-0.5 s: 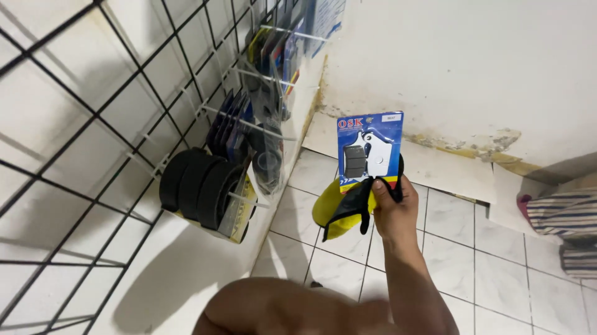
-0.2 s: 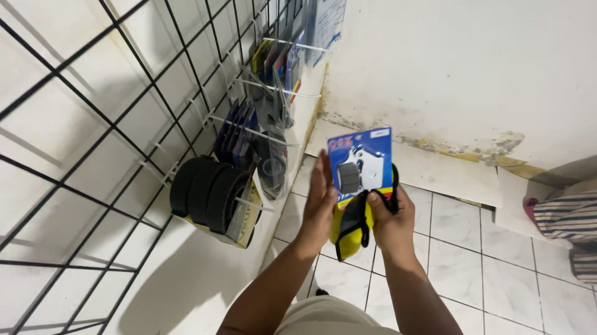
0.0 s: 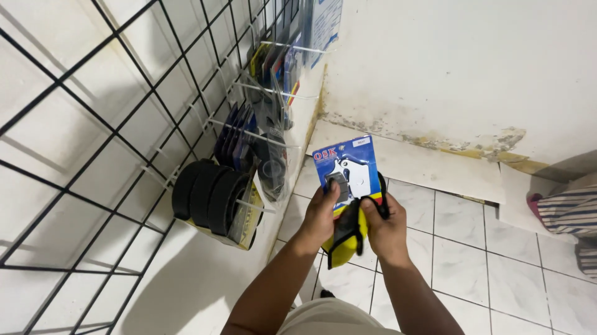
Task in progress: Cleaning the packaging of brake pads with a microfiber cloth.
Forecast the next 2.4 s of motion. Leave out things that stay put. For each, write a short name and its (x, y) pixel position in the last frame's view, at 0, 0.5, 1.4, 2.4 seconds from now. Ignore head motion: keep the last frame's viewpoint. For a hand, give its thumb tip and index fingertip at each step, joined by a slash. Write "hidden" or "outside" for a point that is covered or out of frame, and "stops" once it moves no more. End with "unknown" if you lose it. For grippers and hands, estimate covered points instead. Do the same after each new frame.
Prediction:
blue brake pad package: (348, 173) (360, 173) (379, 155) (352, 163)
yellow microfiber cloth with black trim: (347, 234) (363, 207) (352, 196) (353, 205)
left hand: (334, 183)/(345, 175) (321, 185)/(354, 190) (317, 191)/(360, 195) (298, 182)/(341, 173)
right hand: (360, 197)/(363, 204) (360, 254)/(347, 216) (335, 213)/(345, 175) (340, 230)/(328, 206)

